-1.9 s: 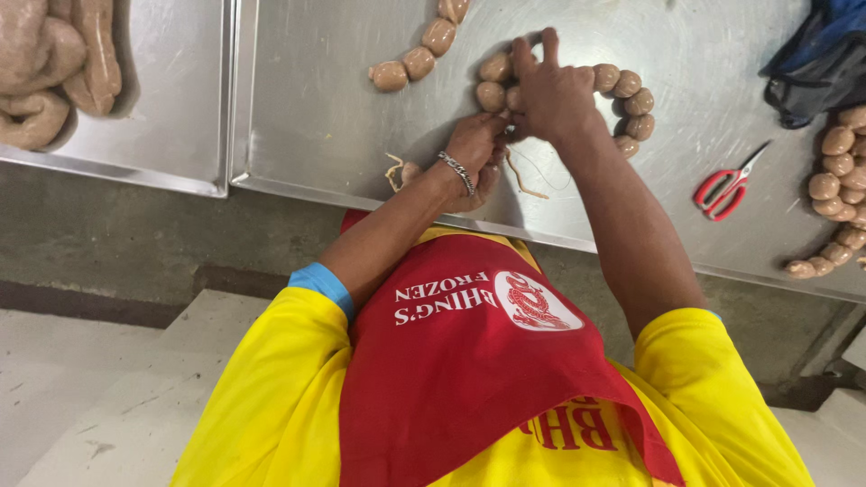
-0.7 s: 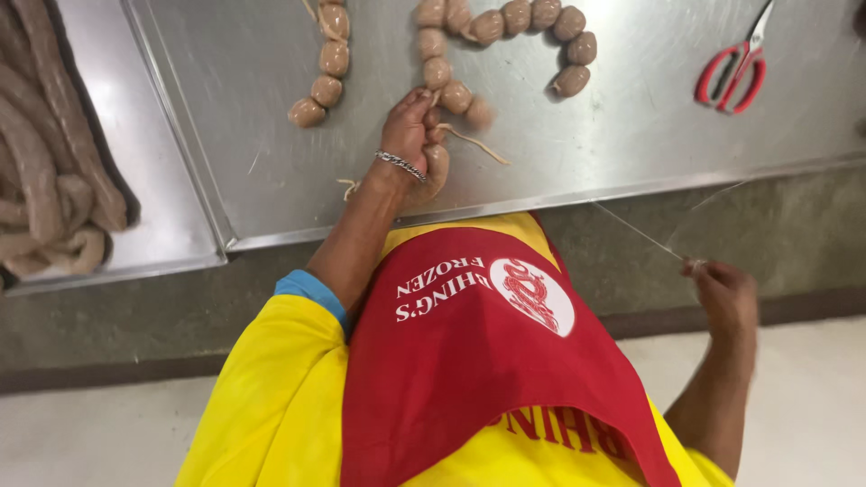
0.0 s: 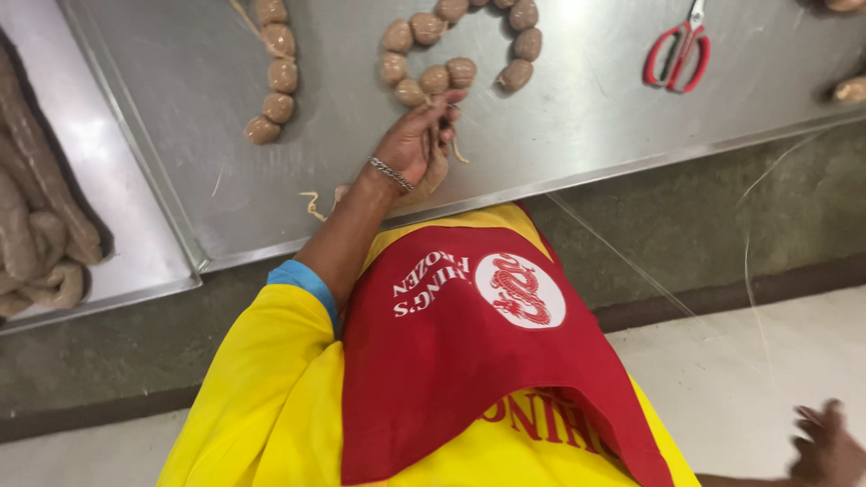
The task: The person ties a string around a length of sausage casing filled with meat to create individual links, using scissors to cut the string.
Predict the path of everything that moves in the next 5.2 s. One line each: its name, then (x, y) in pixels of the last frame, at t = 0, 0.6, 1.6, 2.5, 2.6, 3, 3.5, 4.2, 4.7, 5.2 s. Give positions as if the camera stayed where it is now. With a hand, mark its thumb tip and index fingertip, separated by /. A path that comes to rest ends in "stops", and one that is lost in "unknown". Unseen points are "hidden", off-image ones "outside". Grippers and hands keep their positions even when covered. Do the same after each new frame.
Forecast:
red-handled scissors: (682, 45) (716, 57) (477, 166) (528, 155) (622, 100) (625, 125) stops
long chain of sausage links: (436, 20) (466, 13) (471, 18) (479, 10) (479, 10) (479, 10) (524, 51) hidden hidden hidden
short length of sausage: (433, 172) (431, 179) (383, 183) (382, 184) (379, 182) (437, 178) (437, 184) (352, 184) (384, 174) (388, 183)
thin white string: (636, 268) (479, 171) hidden hidden hidden hidden (457, 200) (429, 206) hidden hidden
strip of empty sausage casing: hidden hidden (427, 121) (443, 127) (445, 128) (452, 131) (499, 135) (519, 125) (535, 117) outside
left hand: (435, 106)/(454, 105) (416, 116)/(424, 120) (429, 137)/(441, 146) (455, 155)/(458, 170) (434, 143)/(443, 152) (420, 141)/(421, 153) (412, 142)/(415, 150) (393, 142)/(397, 154) (407, 129)/(422, 131) (452, 137)/(453, 145)
right hand: (814, 385)/(795, 391) (679, 85)/(705, 83) (482, 190)/(476, 175) (522, 159)/(525, 159) (610, 123)/(618, 135) (587, 76)/(606, 29) (552, 34)/outside (658, 2)/outside (486, 146)/(478, 139) outside

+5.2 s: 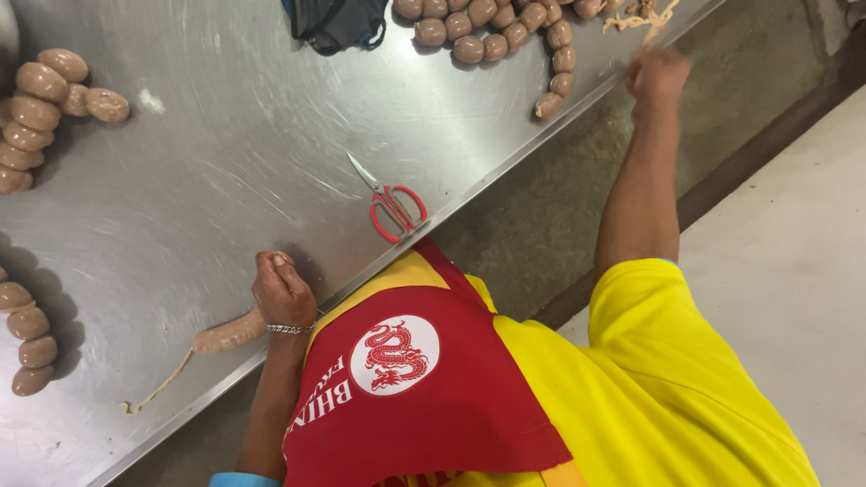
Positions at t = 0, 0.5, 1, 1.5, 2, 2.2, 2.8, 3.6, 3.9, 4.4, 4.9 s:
short length of sausage: (241, 329) (243, 321) (229, 313) (248, 307) (267, 305) stops
thin white string: hidden hidden (330, 267) (428, 198) (365, 234) (358, 229) (334, 209) (333, 236) (341, 239) (339, 236) (350, 236)
strip of empty sausage casing: (659, 24) (619, 10) hidden hidden hidden hidden hidden hidden hidden hidden hidden
left hand: (277, 257)/(286, 261) (263, 257)/(279, 262) (236, 262)/(257, 264) (245, 247)/(264, 260) (311, 237)/(322, 252) (319, 237)/(323, 234) (331, 242)/(341, 247) (338, 253)/(354, 245) (333, 254)/(322, 223) (343, 252)/(349, 243) (331, 250)/(345, 245)
right hand: (655, 37)/(645, 40) (356, 215)/(342, 182) (355, 230)/(341, 213) (485, 173)/(463, 171) (456, 220)/(456, 213) (343, 290)/(343, 276) (337, 225)/(331, 216) (340, 242)/(338, 236) (342, 240)/(347, 238) (341, 242)/(346, 239) (361, 217)/(352, 213)

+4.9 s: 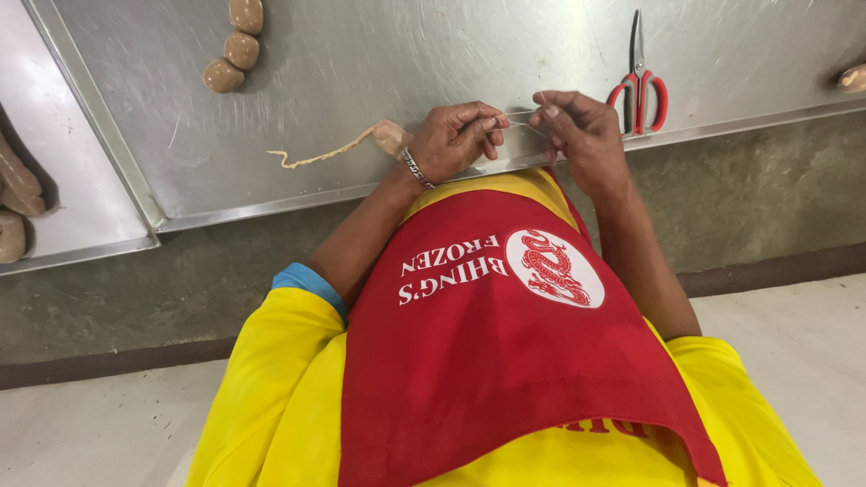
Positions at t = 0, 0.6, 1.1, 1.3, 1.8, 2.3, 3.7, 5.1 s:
short length of sausage: (401, 141) (397, 146) (418, 144) (421, 140) (409, 144) (405, 145) (406, 137) hidden
thin white string: (521, 119) (512, 161) (505, 119) (526, 136) (499, 164) (501, 116) (511, 133) hidden
left hand: (492, 123)/(506, 127) (487, 118)/(497, 126) (512, 134)/(521, 114) (504, 131)/(516, 123) (489, 115)/(502, 109) (499, 134)/(505, 91) (498, 128)/(511, 130) (441, 164)/(437, 149)
right hand: (551, 106)/(540, 97) (534, 183)/(534, 179) (526, 112)/(527, 107) (533, 127)/(531, 132) (508, 199)/(517, 193) (514, 106)/(517, 101) (520, 133)/(519, 130) (428, 180)/(391, 122)

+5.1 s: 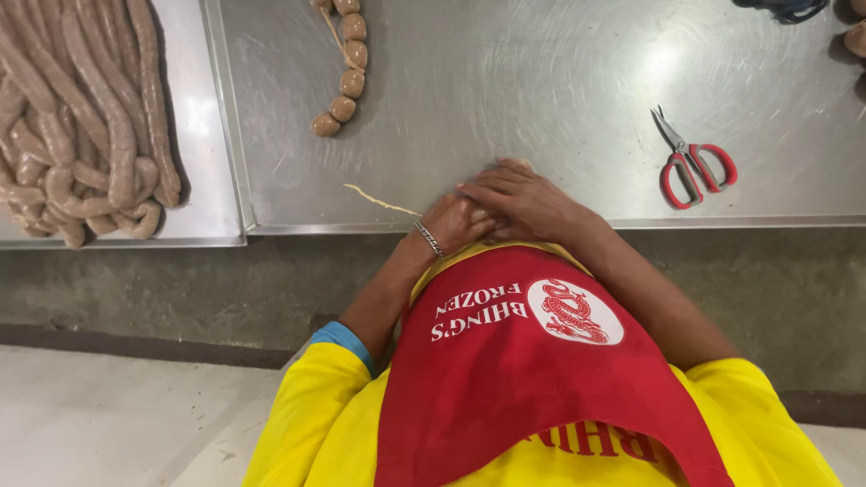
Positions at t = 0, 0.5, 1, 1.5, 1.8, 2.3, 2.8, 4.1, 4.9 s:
short length of sausage: hidden (505, 199) (510, 191) (504, 186) (523, 171) (550, 181) (549, 177) (559, 158) (541, 171)
thin white string: hidden hidden (577, 229) (707, 209) (724, 242) (587, 167) (783, 264) (565, 222) (728, 281)
left hand: (498, 223)/(497, 210) (492, 207)/(490, 198) (486, 202)/(482, 192) (533, 220)/(516, 172) (534, 175)/(526, 175) (564, 188)/(568, 189) (562, 163)/(560, 188) (567, 177)/(560, 188) (540, 150)/(551, 169)
right hand: (484, 235)/(461, 181) (508, 215)/(526, 190) (543, 200)/(557, 178) (827, 237)/(804, 249) (777, 232)/(776, 222) (596, 174)/(593, 116) outside (565, 216)/(541, 166) (630, 315)/(632, 326)

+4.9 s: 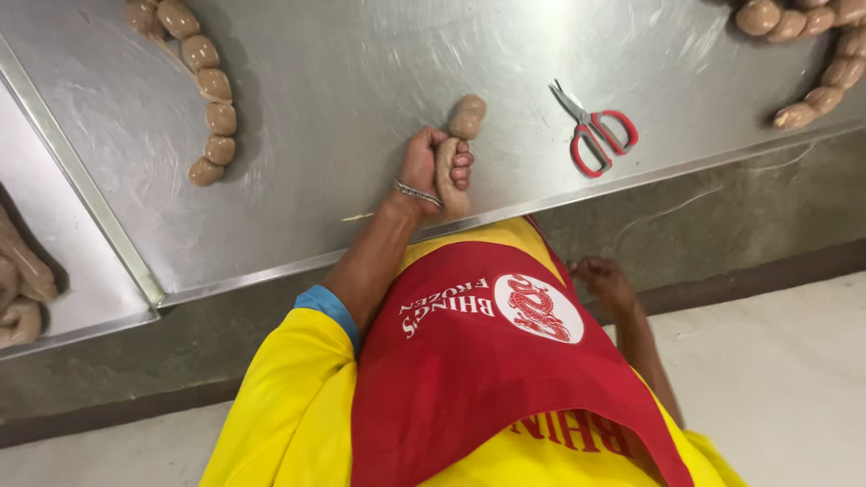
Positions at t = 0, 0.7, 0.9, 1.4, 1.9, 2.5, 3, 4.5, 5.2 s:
short length of sausage: (453, 149) (465, 123) (463, 126) (465, 127) (472, 117) (467, 111) (470, 121) (462, 92) (461, 86)
thin white string: (649, 216) (481, 195) (532, 169) (608, 232) (638, 226) (690, 216) (654, 232) (663, 218) (617, 244)
left hand: (447, 128)/(462, 145) (467, 135)/(469, 162) (472, 132)/(475, 161) (457, 133)/(466, 151) (468, 147)/(477, 154) (464, 140)/(468, 160) (448, 140)/(457, 158) (448, 128)/(447, 139) (456, 129)/(464, 136)
right hand: (571, 267)/(575, 277) (472, 192)/(436, 157) (576, 216)/(569, 217) (650, 266)/(642, 273) (587, 141)/(595, 86) (679, 232)/(675, 233) (592, 273)/(589, 272) (597, 246)/(592, 239) (706, 250)/(682, 261)

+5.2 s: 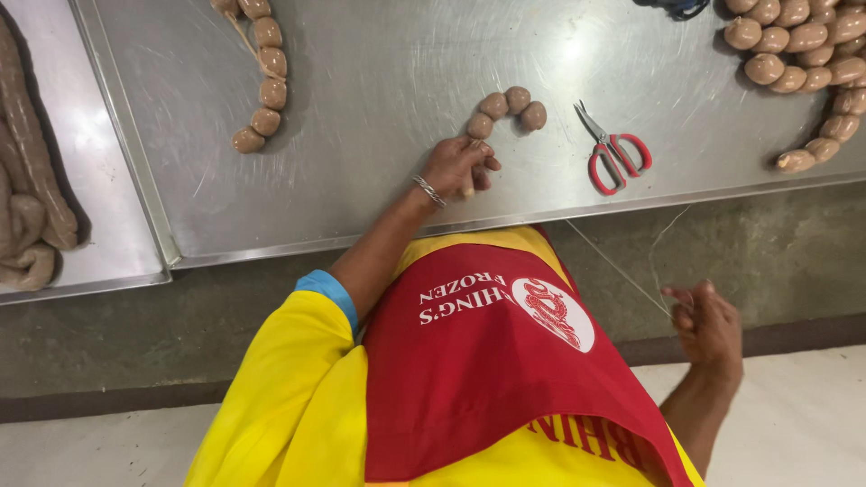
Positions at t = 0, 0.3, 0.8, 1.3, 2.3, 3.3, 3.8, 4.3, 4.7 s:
red-handled scissors: (612, 150) (612, 150) (612, 150) (612, 150) (629, 151) (528, 173) (534, 177) (647, 140) (640, 143)
thin white string: (622, 273) (659, 261) (610, 244) (642, 272) (532, 193) (509, 181) hidden hidden hidden
left hand: (486, 147)/(491, 155) (486, 152)/(492, 145) (496, 147)/(492, 158) (489, 147)/(495, 145) (493, 156)/(493, 141) (496, 156)/(495, 152) (498, 161)/(496, 154) (497, 149)/(492, 153) (488, 141)/(492, 149)
right hand: (708, 284)/(684, 293) (714, 293)/(708, 301) (691, 293)/(688, 310) (698, 313)/(690, 332) (634, 181)/(652, 170) (531, 196)/(551, 180) (534, 196)/(554, 182) (642, 160)/(667, 157) (522, 191)/(523, 175)

